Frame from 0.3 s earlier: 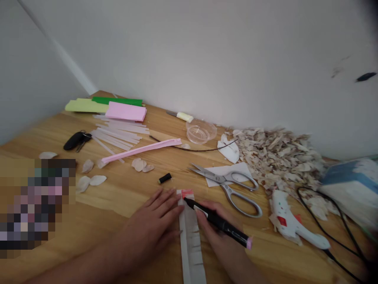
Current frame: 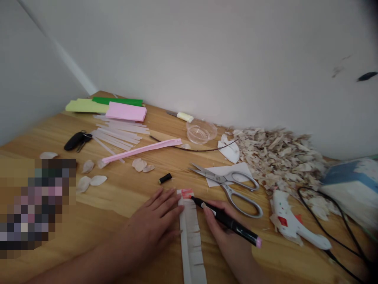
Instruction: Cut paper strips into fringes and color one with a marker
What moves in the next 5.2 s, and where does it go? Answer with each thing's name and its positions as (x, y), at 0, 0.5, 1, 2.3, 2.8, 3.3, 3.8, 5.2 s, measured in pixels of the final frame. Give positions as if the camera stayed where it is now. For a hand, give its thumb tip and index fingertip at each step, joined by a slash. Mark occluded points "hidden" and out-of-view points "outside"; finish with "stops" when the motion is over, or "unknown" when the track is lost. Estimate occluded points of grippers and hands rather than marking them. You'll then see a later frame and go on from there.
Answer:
black marker with pink end: (226, 219) (220, 219) (220, 218) (213, 214) (212, 211) (213, 216) (215, 217) (219, 222)
right hand: (207, 208)/(206, 205) (201, 208)/(199, 204) (202, 207)/(200, 204) (197, 206)/(196, 197) (195, 202)/(194, 195) (196, 207)/(195, 201) (197, 206)/(195, 201) (200, 210)/(199, 205)

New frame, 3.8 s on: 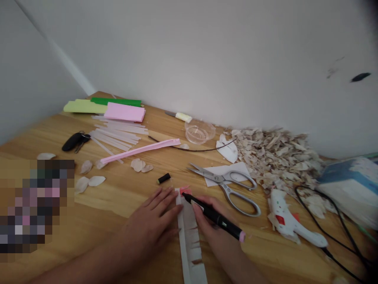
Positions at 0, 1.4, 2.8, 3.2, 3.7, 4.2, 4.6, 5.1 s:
black marker with pink end: (213, 216) (218, 221) (225, 215) (217, 216) (219, 217) (220, 215) (219, 214) (216, 218)
fringed white paper strip: (190, 236) (190, 235) (190, 234) (190, 234) (190, 228) stops
left hand: (175, 228)/(183, 208) (172, 225)/(180, 213) (171, 224)/(180, 212) (172, 224)/(180, 212) (171, 221)/(180, 207) (172, 224)/(182, 208) stops
right hand: (195, 206)/(194, 200) (198, 210)/(197, 204) (206, 202)/(205, 201) (199, 207)/(197, 202) (201, 207)/(199, 202) (202, 204)/(200, 202) (202, 205)/(200, 201) (198, 208)/(196, 203)

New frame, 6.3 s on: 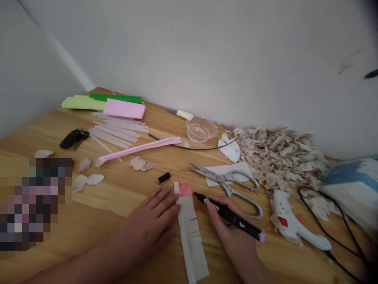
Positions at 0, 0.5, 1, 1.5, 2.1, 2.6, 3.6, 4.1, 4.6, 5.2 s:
black marker with pink end: (229, 215) (218, 222) (216, 222) (226, 218) (220, 223) (227, 222) (222, 222) (217, 221) (217, 221) (224, 217)
right hand: (208, 204)/(207, 202) (199, 212)/(196, 207) (197, 212)/(196, 206) (207, 207)/(205, 205) (200, 212)/(199, 206) (207, 210)/(205, 206) (202, 211)/(201, 206) (198, 211)/(198, 205) (198, 212)/(197, 205) (205, 206)/(204, 202)

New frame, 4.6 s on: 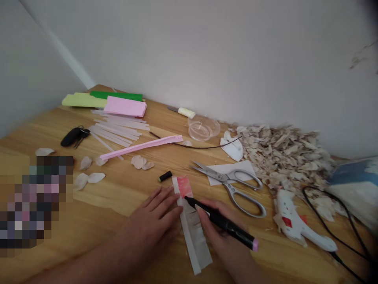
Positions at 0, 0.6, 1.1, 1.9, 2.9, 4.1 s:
black marker with pink end: (220, 221) (228, 217) (229, 218) (232, 218) (225, 223) (223, 225)
right hand: (201, 211)/(200, 204) (207, 205)/(206, 201) (208, 205)/(207, 200) (211, 205)/(210, 201) (203, 212)/(202, 204) (202, 213)/(200, 208)

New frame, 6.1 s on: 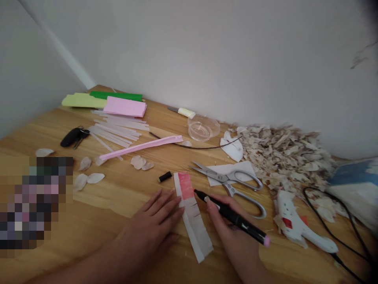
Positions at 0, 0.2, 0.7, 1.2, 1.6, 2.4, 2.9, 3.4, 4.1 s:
black marker with pink end: (231, 215) (237, 219) (224, 224) (226, 223) (228, 221) (224, 225) (227, 230) (238, 220) (233, 222)
left hand: (177, 232)/(186, 210) (174, 230)/(186, 208) (175, 241)/(190, 216) stops
right hand: (209, 203)/(209, 199) (215, 204)/(214, 200) (204, 214)/(202, 207) (206, 212)/(204, 207) (207, 209)/(206, 205) (203, 214)/(202, 209) (205, 218)/(202, 212) (216, 206)/(215, 208) (212, 208)/(210, 206)

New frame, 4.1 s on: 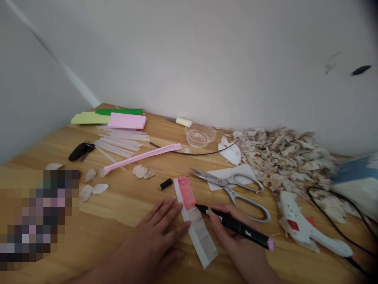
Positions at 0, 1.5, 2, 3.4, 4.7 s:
black marker with pink end: (234, 225) (235, 228) (235, 228) (235, 226) (245, 234)
left hand: (178, 251)/(191, 225) (178, 249)/(191, 221) (182, 259)/(193, 225) (183, 258)/(194, 225) (183, 265)/(195, 227)
right hand: (212, 212)/(211, 210) (212, 213)/(210, 213) (212, 214)/(213, 218) (213, 213)/(214, 216) (220, 222)/(217, 215)

